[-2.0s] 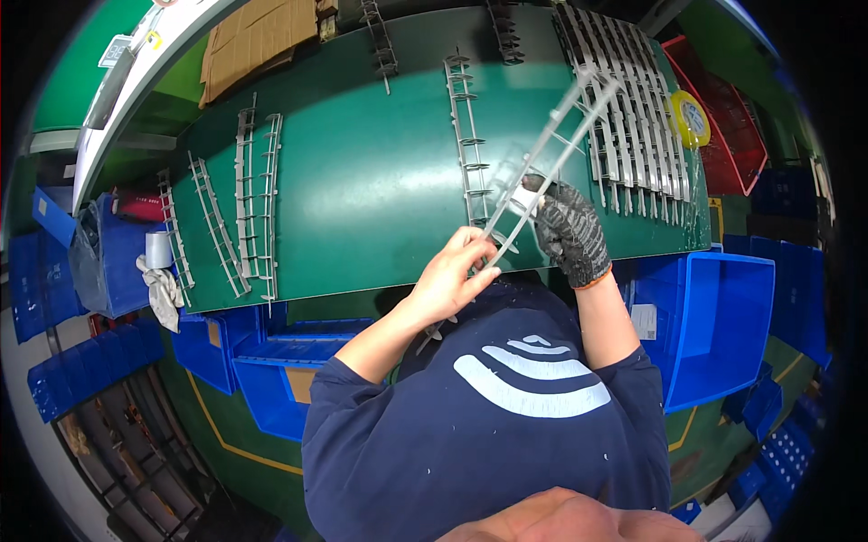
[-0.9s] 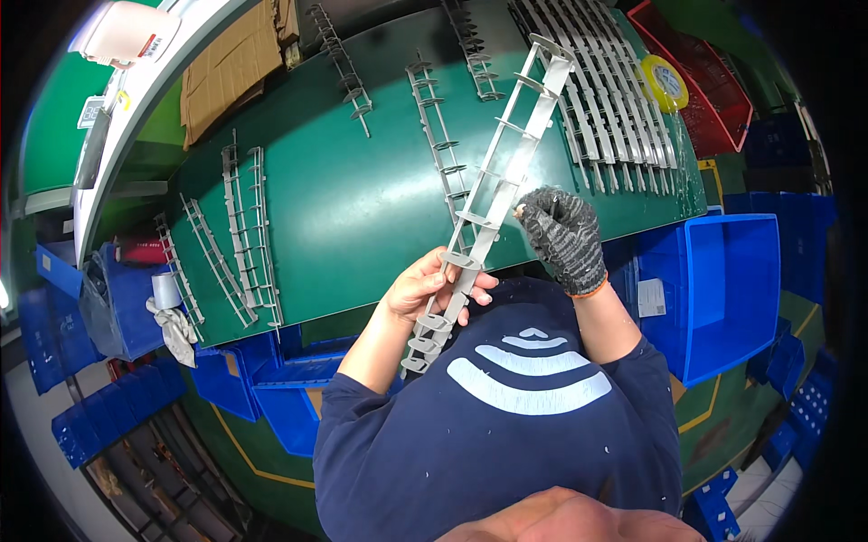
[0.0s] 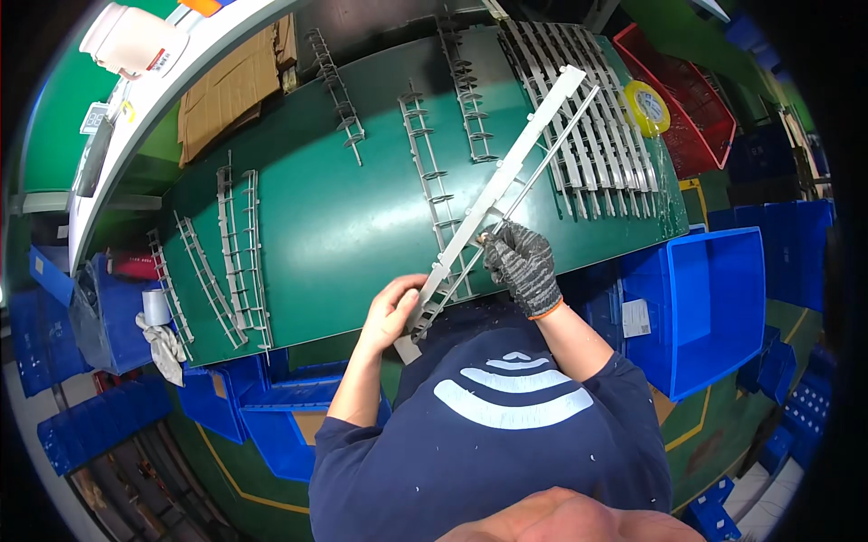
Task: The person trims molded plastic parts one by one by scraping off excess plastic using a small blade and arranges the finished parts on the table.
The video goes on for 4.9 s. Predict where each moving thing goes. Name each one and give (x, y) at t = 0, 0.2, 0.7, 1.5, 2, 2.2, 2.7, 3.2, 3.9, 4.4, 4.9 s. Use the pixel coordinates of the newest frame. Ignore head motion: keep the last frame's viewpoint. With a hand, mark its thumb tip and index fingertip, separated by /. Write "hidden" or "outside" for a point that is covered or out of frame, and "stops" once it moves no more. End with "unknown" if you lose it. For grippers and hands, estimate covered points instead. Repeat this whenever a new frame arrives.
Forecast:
gray ladder-shaped plastic part: (491, 203) (489, 198) (450, 175) (480, 193) (417, 208) (407, 206) (302, 218) (307, 252) stops
gray ladder-shaped plastic part: (433, 183) (433, 183) (433, 183) (433, 183) (433, 183) (433, 183) (427, 181) (391, 196) (315, 224) (365, 296) (406, 318)
small trimming blade: (479, 241) (473, 247) (459, 260) (455, 263) (453, 264) (454, 262) hidden hidden hidden (428, 245) (451, 256)
left hand: (414, 293)/(419, 278) (425, 297)/(436, 299) (427, 268)/(445, 277) (443, 275)/(449, 265) (391, 254)/(429, 251) (388, 254)/(427, 248) (314, 285)/(316, 274) (286, 234)/(284, 223) (193, 171)/(194, 155) (379, 218)/(385, 219) (432, 233)/(441, 243)
right hand: (489, 239)/(484, 241) (508, 222)/(501, 216) (470, 271)/(464, 261) (481, 218)/(478, 221) (466, 270)/(463, 267) (466, 274)/(457, 268) (436, 251)/(445, 236) (448, 271)/(453, 261) (440, 296)/(439, 286) (444, 257)/(436, 245) (461, 271)/(467, 269)

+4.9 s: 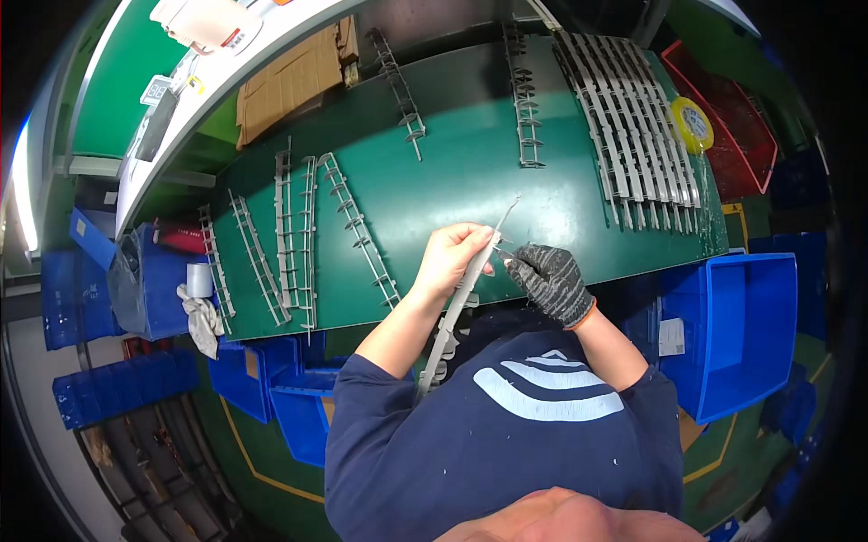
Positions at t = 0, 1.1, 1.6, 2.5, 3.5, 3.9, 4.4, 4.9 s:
gray ladder-shaped plastic part: (454, 309) (285, 317) (452, 263) (464, 271) (480, 261) (482, 261) (552, 221) (522, 186)
small trimming blade: (503, 253) (539, 228) (524, 239) (492, 262) (509, 232) (537, 221) (528, 233) (519, 244)
left hand: (488, 229)/(495, 241) (142, 377)/(183, 396) (295, 306)/(325, 318) (460, 229)/(484, 244) (482, 242)/(475, 261) (478, 241)/(476, 259) (454, 282)/(465, 287) (447, 261)/(455, 285)
right hand: (512, 269)/(517, 268) (545, 230)/(538, 229) (559, 205)/(557, 215) (504, 270)/(512, 261) (521, 239)/(519, 237) (538, 231)/(528, 243) (654, 153)/(643, 152) (566, 213)/(560, 207)

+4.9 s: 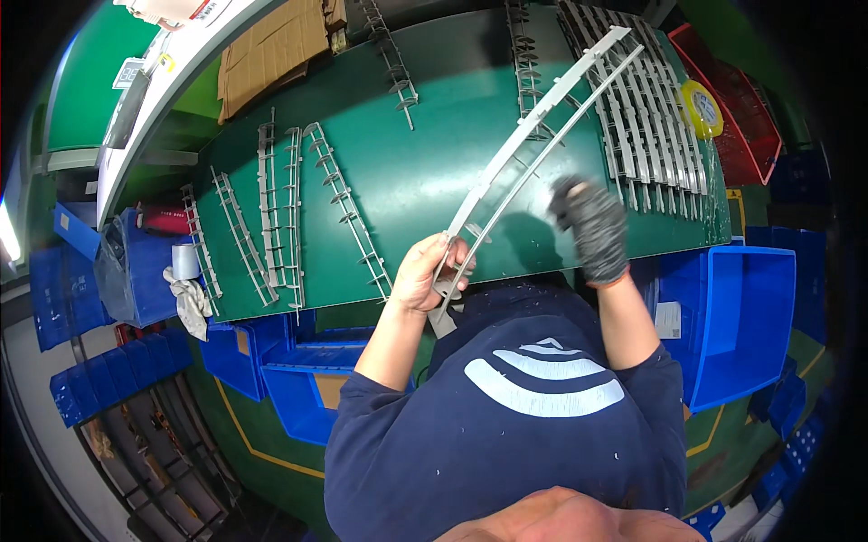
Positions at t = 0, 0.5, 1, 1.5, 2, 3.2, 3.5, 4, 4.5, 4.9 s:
gray ladder-shaped plastic part: (346, 210) (346, 210) (346, 210) (346, 210) (352, 216) (463, 184) (471, 191) (474, 190) (479, 157) (469, 160)
gray ladder-shaped plastic part: (522, 160) (528, 164) (535, 136) (478, 168) (501, 164) (498, 180) (503, 188) (507, 188) (494, 154) (477, 161)
small trimming blade: (518, 221) (509, 232) (504, 213) (500, 199) (524, 205) (525, 196) (529, 209) (530, 211) (516, 204) (523, 185)
left hand: (441, 238)/(449, 263) (464, 226)/(474, 251) (483, 233)/(483, 245) (496, 244)/(487, 231) (390, 250)/(360, 249) (477, 216)/(478, 195) (481, 227)/(481, 208) (482, 229)/(483, 209) (494, 211)/(488, 201) (482, 186)/(466, 182)
right hand: (570, 191)/(563, 183) (522, 250)/(515, 239) (518, 269)/(517, 262) (492, 219)/(506, 192) (523, 216)/(527, 202) (521, 219)/(513, 213) (522, 235)/(516, 223) (525, 237)/(519, 226) (508, 215)/(521, 194) (524, 185)/(531, 170)

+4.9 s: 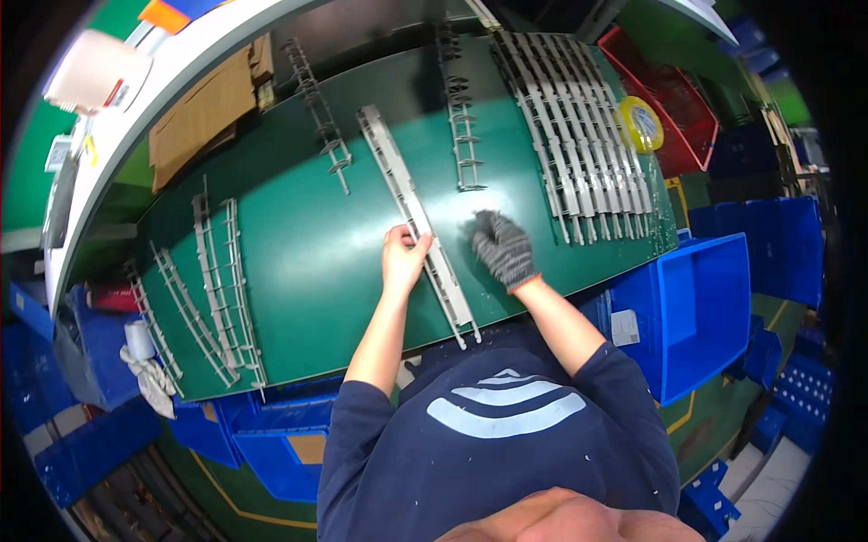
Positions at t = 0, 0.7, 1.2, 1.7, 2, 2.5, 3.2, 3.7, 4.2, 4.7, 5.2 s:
gray ladder-shaped plastic part: (414, 220) (416, 220) (479, 195) (491, 167) (518, 173) (519, 144) (535, 146) stops
gray ladder-shaped plastic part: (422, 217) (427, 217) (495, 198) (504, 169) (530, 174) (527, 142) (543, 145) stops
gray ladder-shaped plastic part: (319, 111) (319, 111) (319, 111) (319, 111) (319, 111) (319, 111) (338, 101) (373, 197) (377, 210) stops
gray ladder-shaped plastic part: (460, 108) (460, 108) (460, 108) (460, 108) (460, 108) (460, 108) (425, 163) (404, 199) (412, 208) stops
small trimming blade: (470, 231) (475, 200) (502, 257) (515, 269) hidden hidden hidden (499, 263) (494, 282) (543, 297) (548, 299)
left hand: (427, 236)/(411, 233) (412, 231)/(402, 230) (459, 176)/(446, 177) (479, 149)/(465, 152) (508, 155)/(487, 154) (511, 136)/(491, 139) (361, 126)/(343, 100) (383, 207)/(358, 200) (530, 480)/(543, 464) (611, 250)/(595, 269) (544, 350)/(539, 338)
right hand: (471, 234)/(476, 216) (490, 215)/(491, 191) (506, 273)/(510, 251) (518, 279)/(522, 258) (539, 284)/(539, 266) (543, 292)/(542, 278) (521, 282)/(523, 265) (496, 281)/(495, 270) (488, 301)/(484, 299) (530, 319)/(528, 317) (546, 312)/(538, 316)

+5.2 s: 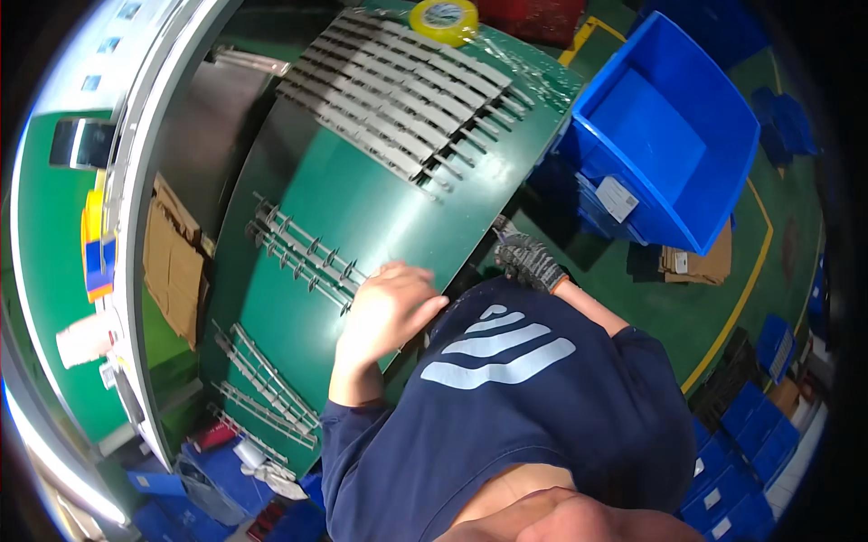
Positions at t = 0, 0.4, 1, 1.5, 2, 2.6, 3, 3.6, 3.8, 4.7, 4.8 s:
gray ladder-shaped plastic part: (309, 272) (323, 279) (316, 304) (359, 302) (364, 315) (369, 320) (366, 319) (366, 318) (367, 317) (384, 283) (388, 281)
small trimming blade: (498, 233) (491, 252) (388, 232) (346, 223) (359, 241) (375, 262) (392, 266) (383, 266) (388, 239) (394, 244) (395, 244)
left hand: (438, 310)/(435, 300) (328, 275)/(299, 273) (340, 324)/(340, 318) (406, 382)/(404, 377) (370, 340)/(381, 312) (374, 345)/(370, 308) (373, 339)/(369, 304) (368, 336)/(371, 301) (374, 334)/(375, 297) (383, 344)/(391, 316) (383, 343)/(392, 316)
right hand: (503, 246)/(502, 254) (501, 271)/(502, 273) (398, 253)/(401, 252) (351, 259)/(348, 255) (366, 259)/(370, 247) (388, 266)/(393, 263) (400, 268)/(408, 271) (393, 273)/(399, 262) (387, 247)/(384, 256) (396, 273)/(387, 271) (399, 280)/(390, 278)

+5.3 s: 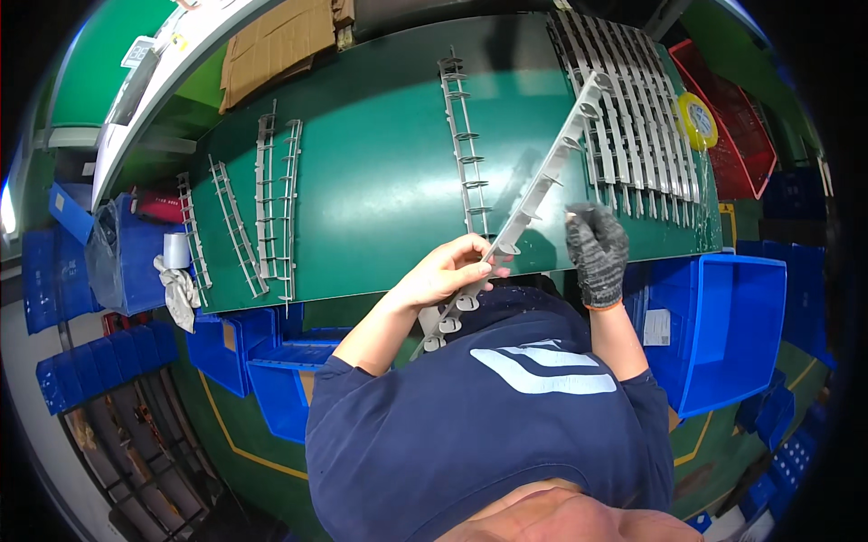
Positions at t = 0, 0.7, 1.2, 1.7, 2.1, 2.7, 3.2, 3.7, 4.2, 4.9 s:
gray ladder-shaped plastic part: (522, 214) (528, 221) (526, 225) (529, 218) (515, 213) (511, 216) (514, 208) (539, 197) (520, 156) (544, 188)
small trimming blade: (570, 214) (546, 212) (528, 211) (545, 214) (552, 223) (542, 237) (517, 246) (549, 202) (501, 230) hidden
left hand: (490, 267)/(495, 262) (492, 285)/(495, 280) (488, 288)/(495, 279) (489, 283)/(493, 276) (489, 274)/(494, 267) (496, 270)/(497, 261) (501, 261)/(497, 250) (476, 258)/(477, 232) (469, 235)/(485, 246) (470, 240)/(481, 256)
right hand: (576, 216)/(572, 208) (545, 222)/(538, 215) (538, 220)/(530, 215) (550, 221)/(545, 215) (549, 223)/(549, 220) (549, 242)/(544, 233) (528, 254)/(525, 247) (552, 211)/(546, 208) (510, 241)/(510, 235) (541, 204)/(534, 209)

